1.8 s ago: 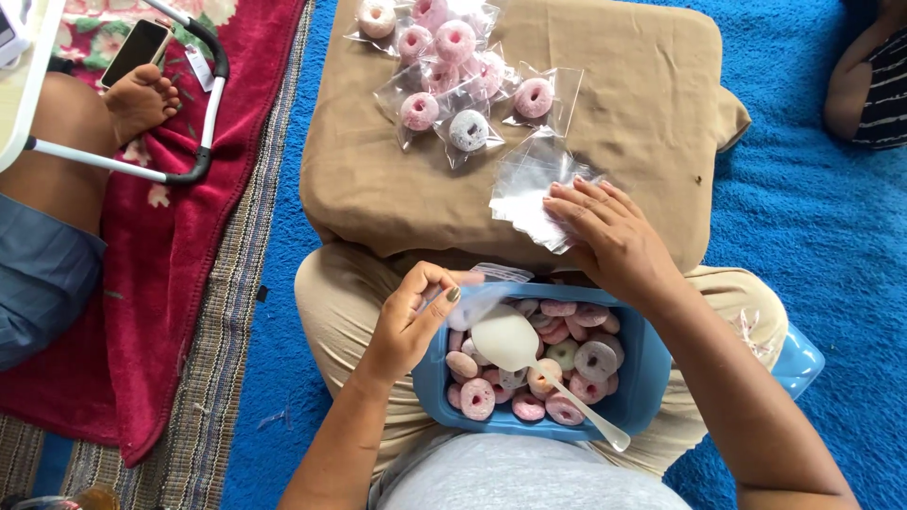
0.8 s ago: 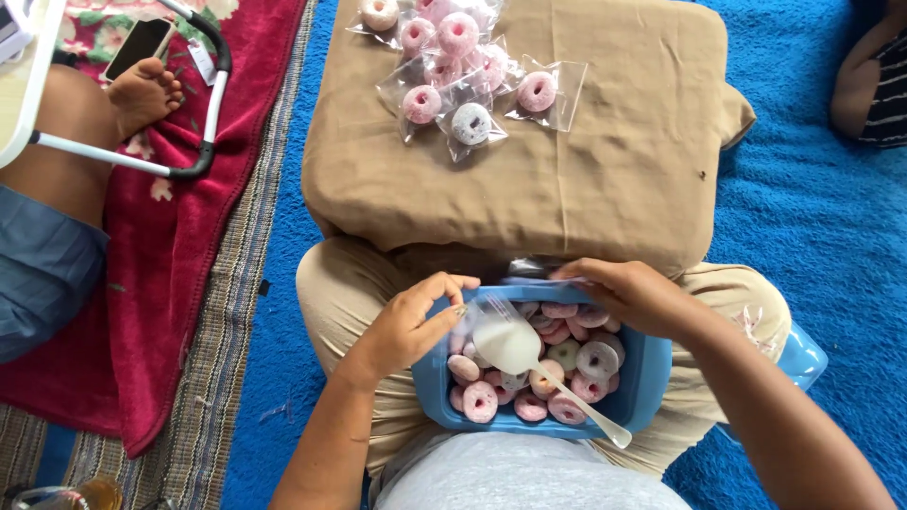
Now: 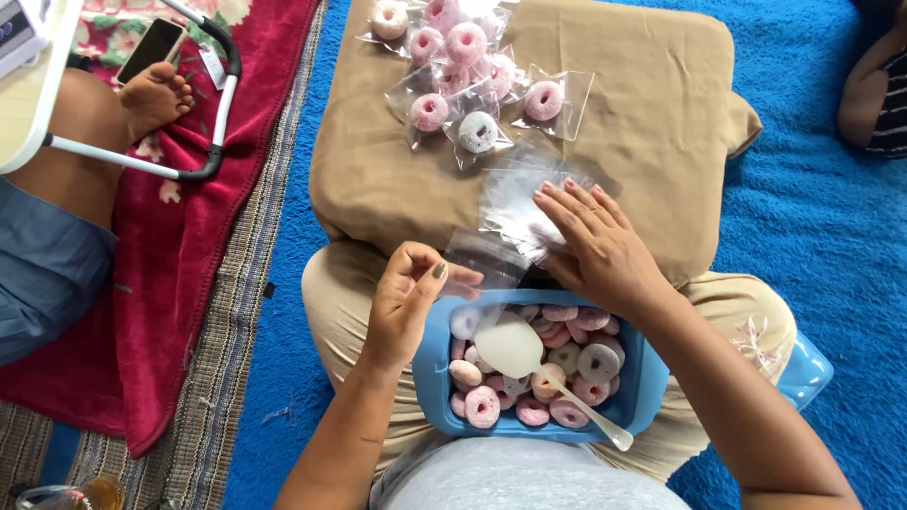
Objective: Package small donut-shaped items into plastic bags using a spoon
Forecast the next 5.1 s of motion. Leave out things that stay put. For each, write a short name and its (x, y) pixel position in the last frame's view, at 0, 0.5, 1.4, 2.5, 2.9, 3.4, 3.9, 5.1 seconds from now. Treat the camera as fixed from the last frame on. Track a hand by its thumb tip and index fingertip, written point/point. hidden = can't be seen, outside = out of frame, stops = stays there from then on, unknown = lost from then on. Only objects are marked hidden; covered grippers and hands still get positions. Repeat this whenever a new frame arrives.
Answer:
white plastic spoon: (540, 373) (540, 373) (540, 373) (562, 335) (549, 341) (601, 349) (613, 343) (647, 334)
small clear plastic bag: (482, 266) (502, 262) (545, 292) (452, 268) (461, 273) (460, 283) (482, 288) (510, 292)
left hand: (441, 265)/(442, 267) (462, 265)/(466, 240) (524, 302)/(515, 267) (430, 277)/(434, 265) (461, 290)/(450, 258) (467, 297)/(456, 269) (490, 299)/(476, 269) (511, 306)/(504, 273)
right hand: (541, 256)/(534, 197) (575, 135)/(582, 101) (572, 295)/(569, 265) (648, 413)/(644, 393) (633, 420)/(624, 394) (683, 446)/(674, 421) (703, 436)/(696, 409) (801, 306)/(775, 318)

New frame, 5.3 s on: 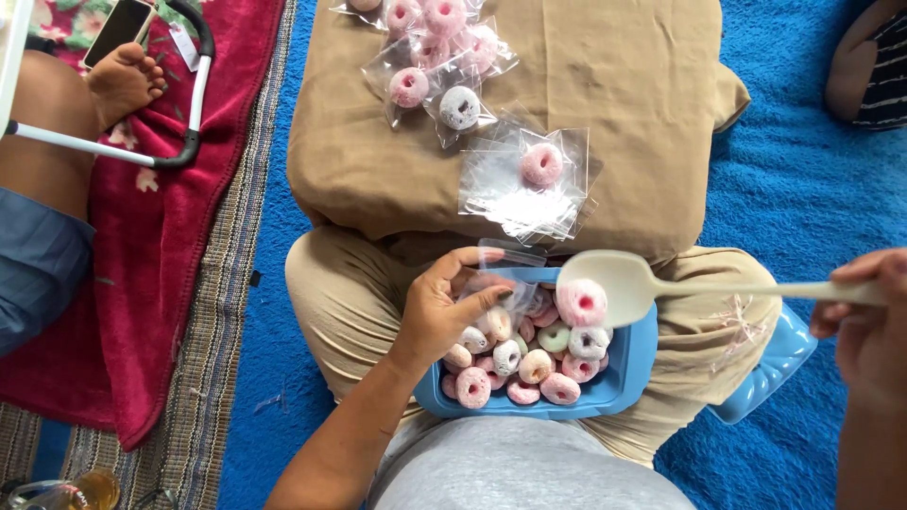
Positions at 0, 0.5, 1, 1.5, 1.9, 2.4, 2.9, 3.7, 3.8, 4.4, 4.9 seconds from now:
white plastic spoon: (680, 288) (656, 246) (637, 249) (640, 280) (633, 290) (631, 324) (675, 314) (541, 349) stops
small clear plastic bag: (506, 280) (526, 300) (528, 284) (526, 279) (529, 277) (531, 289) (475, 248) (510, 271) (528, 280) (547, 291) (567, 277)
pink mini donut: (582, 302) (548, 270) (526, 268) (523, 257) (524, 256) (519, 274) (472, 248) (510, 276) (529, 286) (548, 300) (557, 304)
left hand: (505, 293)/(500, 258) (521, 316)/(517, 247) (522, 302)/(499, 223) (519, 296)/(507, 240) (519, 286)/(518, 247) (523, 288)/(522, 240) (474, 262)/(465, 219) (510, 294)/(502, 256) (527, 303)/(522, 267) (548, 296)/(545, 271) (546, 303)/(536, 254)
right hand: (889, 257)/(836, 276) (890, 205)/(826, 223) (877, 240)/(810, 247) (832, 406)/(780, 346) (785, 496)/(768, 419) (759, 482)/(757, 470) (890, 445)/(832, 422) (617, 356)/(610, 341) (608, 328)/(605, 302) (585, 290)/(590, 287) (602, 282)/(608, 280)

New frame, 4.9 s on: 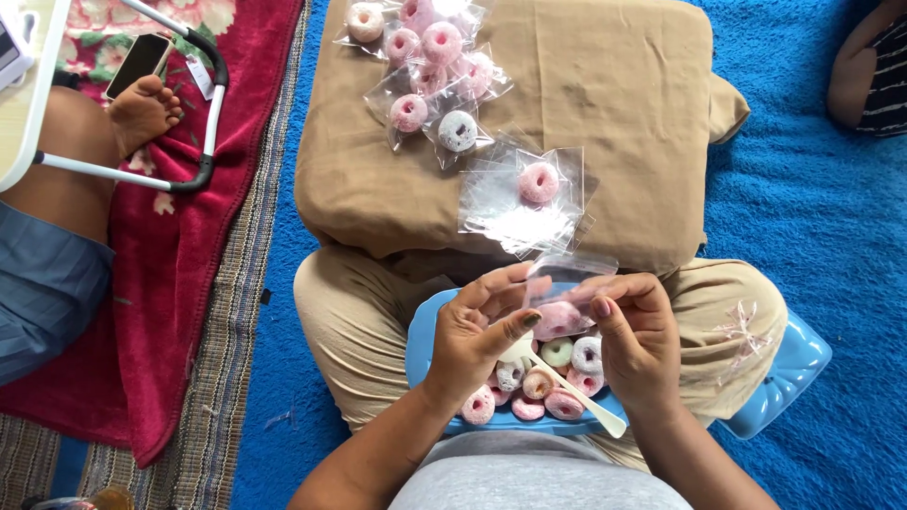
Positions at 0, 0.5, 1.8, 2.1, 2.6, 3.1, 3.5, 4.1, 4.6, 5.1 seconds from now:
small clear plastic bag: (564, 293) (552, 314) (539, 307) (540, 300) (546, 309) (533, 302) (533, 301) (549, 312) (550, 310) (564, 350)
pink mini donut: (556, 320) (550, 324) (540, 312) (536, 320) (537, 316) (525, 318) (529, 323) (546, 333) (548, 330) (564, 361)
thin adhesive backing strip: hidden hidden hidden hidden hidden (700, 309) (697, 350) hidden hidden hidden
left hand: (544, 319)/(533, 271) (533, 298)/(535, 290) (530, 301)/(531, 281) (533, 307)/(537, 286) (535, 312)/(543, 291) (498, 305)/(500, 274) (492, 295)/(495, 265) (520, 301)/(522, 277) (517, 293)/(527, 273) (516, 318)/(532, 312)
right hand: (599, 298)/(605, 296) (597, 303)/(604, 301) (559, 307)/(555, 306) (546, 295)/(544, 294) (549, 292)/(549, 290) (743, 313)/(745, 308) (732, 348)/(742, 339) (594, 309)/(595, 286) (586, 298)/(581, 273) (620, 327)/(590, 329)

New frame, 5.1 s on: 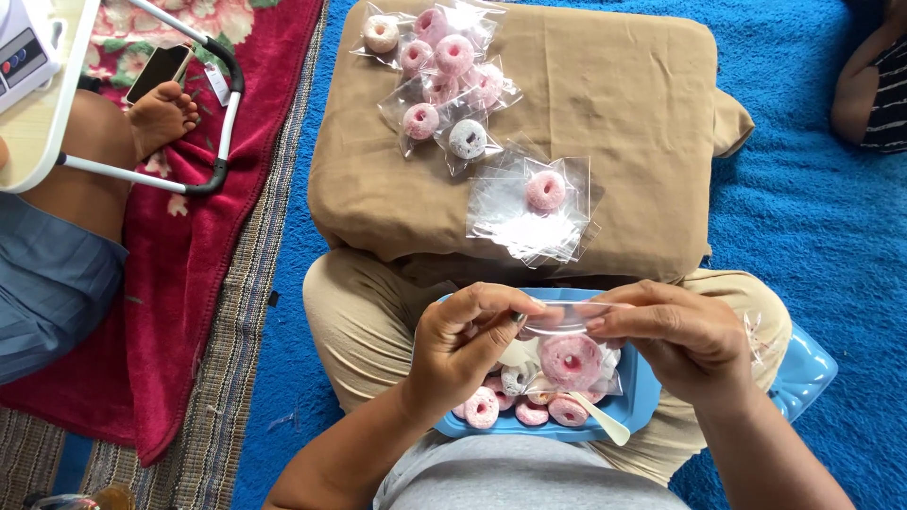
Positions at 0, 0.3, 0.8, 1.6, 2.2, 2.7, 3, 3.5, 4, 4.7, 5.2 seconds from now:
small clear plastic bag: (570, 350) (571, 357) (567, 346) (567, 340) (572, 351) (414, 188) (381, 131) stops
pink mini donut: (570, 361) (573, 369) (566, 360) (566, 345) (570, 354) (415, 195) (383, 133) stops
small clear plastic bag: hidden hidden hidden hidden hidden hidden hidden hidden hidden (453, 245) (532, 311)
left hand: (524, 319)/(539, 313) (515, 327)/(533, 305) (535, 334)/(529, 305) (537, 347)/(525, 313) (553, 356)/(556, 341) (378, 171)/(373, 160) (347, 95)/(345, 91) (440, 164)/(434, 157) (478, 228)/(485, 225) (416, 264)/(413, 259) (510, 322)/(503, 304)
right hand: (625, 330)/(596, 331) (627, 335)/(598, 332) (641, 339)/(598, 336) (595, 331)/(633, 253) (594, 349)/(624, 288) (660, 328)/(679, 285) (652, 334)/(658, 300) (637, 315)/(636, 287) (526, 260)/(517, 215) (525, 267)/(519, 213) (564, 309)/(563, 289)

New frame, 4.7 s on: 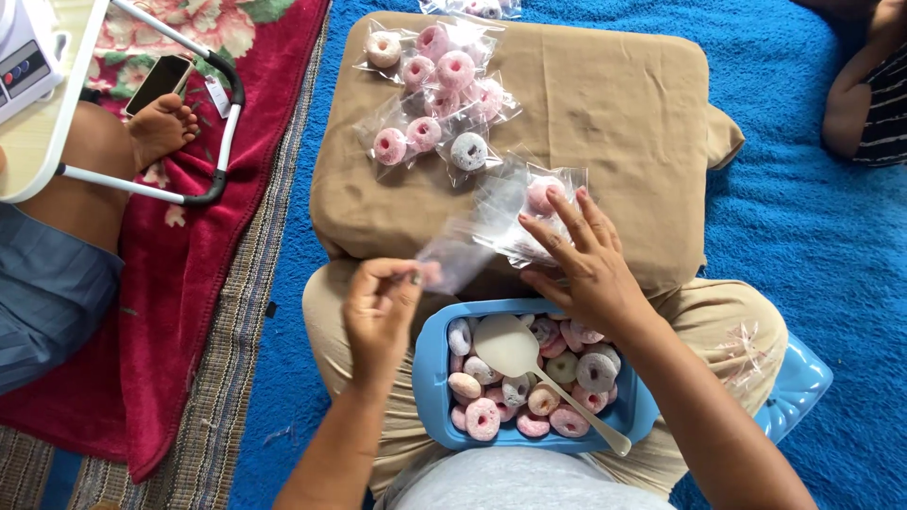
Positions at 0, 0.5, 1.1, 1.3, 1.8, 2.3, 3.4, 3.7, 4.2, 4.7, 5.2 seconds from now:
white plastic spoon: (541, 375) (541, 375) (541, 375) (541, 375) (549, 368) (558, 344) (587, 351) (593, 364) (716, 396) (639, 368) (615, 356)
small clear plastic bag: (456, 255) (536, 320) (553, 327) (527, 317) (485, 287) (485, 284) (484, 283) (479, 281) (484, 282) (501, 298) (500, 292)
white powdered mini donut: (595, 371) (595, 371) (595, 371) (595, 371) (595, 371) (595, 371) (595, 371) (595, 371) (595, 371) (546, 356) (528, 355)
left hand: (420, 274)/(417, 269) (513, 330)/(506, 312) (534, 335)/(530, 318) (520, 328)/(512, 305) (478, 300)/(465, 280) (478, 301)/(467, 285) (483, 293)/(474, 279) (478, 290)/(470, 279) (482, 291)/(473, 279) (503, 304)/(493, 295) (501, 298)/(492, 289)
right hand: (526, 276)/(521, 223) (566, 317)/(566, 298) (576, 345)/(578, 323) (597, 424)/(606, 402) (640, 438)/(635, 414) (670, 410)/(656, 388) (698, 345)/(677, 347) (703, 366)/(681, 365) (829, 471)/(797, 443) (779, 383)/(743, 386) (724, 379)/(692, 375)

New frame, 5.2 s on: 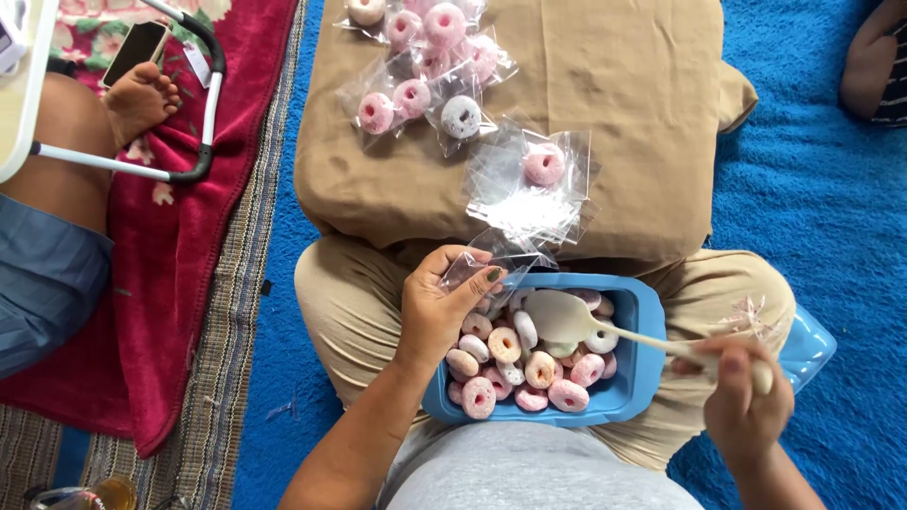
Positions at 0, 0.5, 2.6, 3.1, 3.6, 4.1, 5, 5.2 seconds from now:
white plastic spoon: (615, 330) (682, 319) (690, 299) (678, 330) (562, 367) stops
small clear plastic bag: (496, 266) (515, 283) (552, 286) (497, 259) (465, 257) (551, 310) (580, 297) (578, 289)
white powdered mini donut: (526, 330) (594, 310) (548, 285) (496, 259) (464, 258) (546, 313) (573, 312) (569, 306)
left hand: (497, 273)/(487, 263) (502, 296)/(501, 284) (522, 284)/(545, 274) (469, 253)/(500, 247) (437, 248)/(478, 215) (522, 296)/(567, 306) (549, 302)/(555, 290) (544, 294)/(550, 287)
right hand: (728, 352)/(694, 348) (871, 343)/(819, 340) (883, 433)/(821, 364) (782, 407)/(755, 417) (622, 419)/(590, 406) (596, 301)/(576, 272) (621, 301)/(616, 298) (617, 310)/(614, 286)

